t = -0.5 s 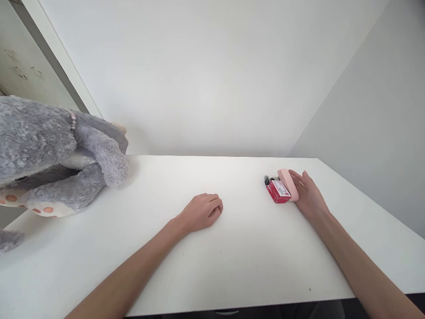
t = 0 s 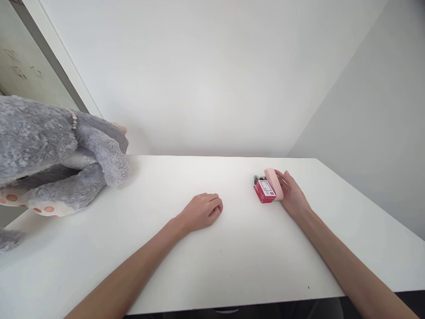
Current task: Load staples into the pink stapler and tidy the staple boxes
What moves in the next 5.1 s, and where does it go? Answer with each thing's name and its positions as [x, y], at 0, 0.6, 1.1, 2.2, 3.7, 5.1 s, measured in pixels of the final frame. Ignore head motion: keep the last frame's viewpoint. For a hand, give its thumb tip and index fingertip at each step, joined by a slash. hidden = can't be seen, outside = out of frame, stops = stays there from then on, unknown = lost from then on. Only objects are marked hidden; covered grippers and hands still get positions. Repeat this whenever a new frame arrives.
pink stapler: [274, 184] [239, 187] [226, 191] stops
small black staple remover: [257, 180] [226, 181] [212, 184] [180, 174] [176, 175] [176, 175]
red and white staple box: [266, 189] [230, 192] [217, 197] [216, 198] [200, 182] [193, 174]
red and white staple box: [265, 193] [230, 198] [217, 203] [216, 203] [200, 187] [195, 176]
red and white staple box: [264, 198] [229, 203] [217, 209] [200, 189] stops
left hand: [215, 207]/[218, 215] [214, 193]/[217, 192] [217, 191]/[215, 180] [174, 189]/[183, 173] [208, 191]/[200, 174] [194, 178]/[197, 170]
right hand: [285, 170]/[272, 171] [246, 175]/[235, 174] [234, 180]/[225, 172] [229, 180]/[227, 173] [229, 180]/[224, 175] [229, 180]/[224, 176]

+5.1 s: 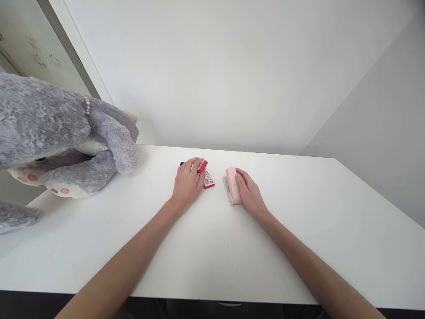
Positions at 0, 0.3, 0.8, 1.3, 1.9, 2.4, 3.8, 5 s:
red and white staple box: [201, 165] [196, 164] [184, 166] [183, 165] [181, 174] [178, 182] [163, 185] [163, 185]
red and white staple box: [203, 167] [198, 166] [197, 181] [199, 181] [201, 181] hidden [175, 184] [175, 184]
red and white staple box: [209, 181] [209, 181] [209, 181] [209, 181] [209, 181] [210, 180] [184, 176] [186, 178]
left hand: [202, 170]/[205, 162] [198, 166]/[199, 157] [191, 168]/[191, 167] [191, 169]/[191, 166] [194, 172]/[195, 172] [214, 183]/[210, 175] [202, 178]/[210, 175] [223, 188]/[218, 191]
right hand: [238, 174]/[232, 169] [238, 174]/[233, 169] [238, 174]/[233, 170] [238, 174]/[233, 170] [237, 175]/[233, 169] [236, 175]/[232, 169] [226, 183]/[225, 175] [227, 183]/[226, 177]

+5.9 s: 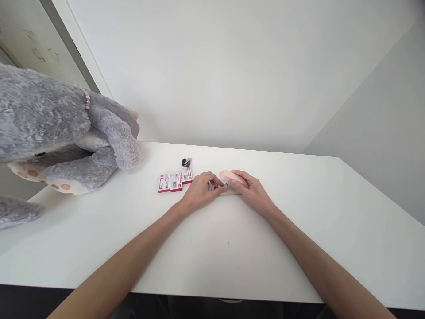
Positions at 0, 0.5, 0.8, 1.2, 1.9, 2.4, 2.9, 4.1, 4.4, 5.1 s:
strip of metal staples: hidden hidden hidden hidden hidden hidden [209, 173] [227, 181] hidden hidden
left hand: [227, 188]/[222, 188] [231, 193]/[224, 192] [230, 189]/[227, 188] [223, 188]/[230, 191] [223, 192]/[227, 193] [220, 187]/[221, 186] [208, 173]/[208, 173] [226, 178]/[223, 173] [228, 180]/[225, 174] [228, 179]/[227, 178]
right hand: [231, 180]/[227, 176] [233, 176]/[226, 174] [234, 177]/[224, 172] [235, 176]/[225, 175] [233, 179]/[223, 176] [233, 179]/[224, 174] [233, 176]/[229, 172] [232, 180]/[231, 170] [226, 187]/[224, 181] [229, 183]/[228, 185]

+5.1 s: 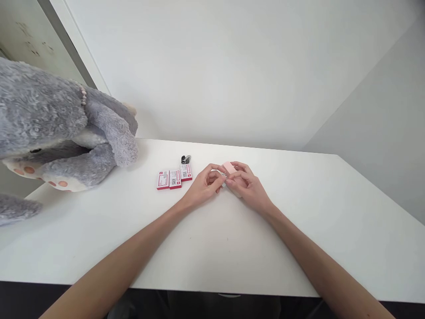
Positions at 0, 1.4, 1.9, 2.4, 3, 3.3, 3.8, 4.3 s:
pink stapler: [230, 172] [210, 160] [203, 158] stops
strip of metal staples: hidden [226, 196] [226, 196] [226, 196] [224, 194] [225, 187] [227, 182] [227, 182]
left hand: [227, 176]/[226, 175] [227, 184]/[230, 172] [220, 181]/[214, 161] [202, 181]/[206, 161] [197, 178]/[206, 162] [198, 174]/[210, 158] [198, 179]/[208, 165] [198, 178]/[206, 165]
right hand: [228, 181]/[227, 183] [249, 166]/[247, 170] [230, 178]/[230, 184] [223, 204]/[223, 197] [223, 198]/[225, 198] [225, 189]/[227, 191] [228, 184]/[228, 186] [228, 184]/[228, 187]

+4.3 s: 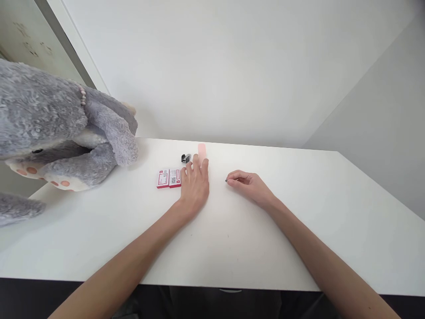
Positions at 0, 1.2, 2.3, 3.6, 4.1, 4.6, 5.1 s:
strip of metal staples: [226, 180] [232, 178] [231, 182] [236, 176] [223, 191] hidden hidden
left hand: [198, 176]/[206, 163] [229, 178]/[222, 163] [227, 171]/[226, 184] [226, 170]/[229, 174] [222, 177]/[223, 169] stops
right hand: [228, 182]/[228, 184] [234, 177]/[230, 183] [232, 182]/[234, 189] [239, 170]/[235, 175] [223, 192]/[223, 190] [222, 198]/[222, 195] [222, 198]/[221, 181]

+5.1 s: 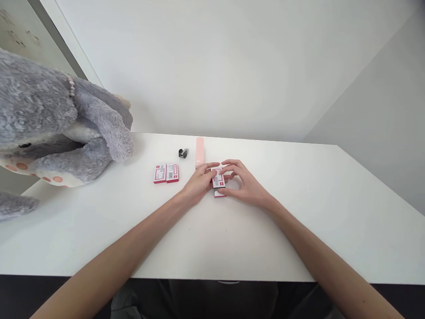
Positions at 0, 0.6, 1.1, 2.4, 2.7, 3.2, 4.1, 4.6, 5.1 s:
red and white staple box: [218, 179] [218, 179] [218, 179] [220, 179] [222, 176] [219, 162] [189, 160] [190, 162] [188, 170]
left hand: [220, 170]/[221, 164] [219, 171]/[223, 166] [219, 171]/[224, 167] [224, 171]/[228, 168] [222, 165]/[228, 169] [221, 162]/[218, 153] [188, 157]/[185, 147] [190, 161]/[192, 148] [184, 161]/[183, 150]
right hand: [219, 193]/[219, 176] [219, 196]/[220, 195] [219, 197]/[219, 194] [221, 191]/[216, 169] [222, 187]/[221, 166] [227, 175]/[235, 149] [233, 171]/[233, 156] stops

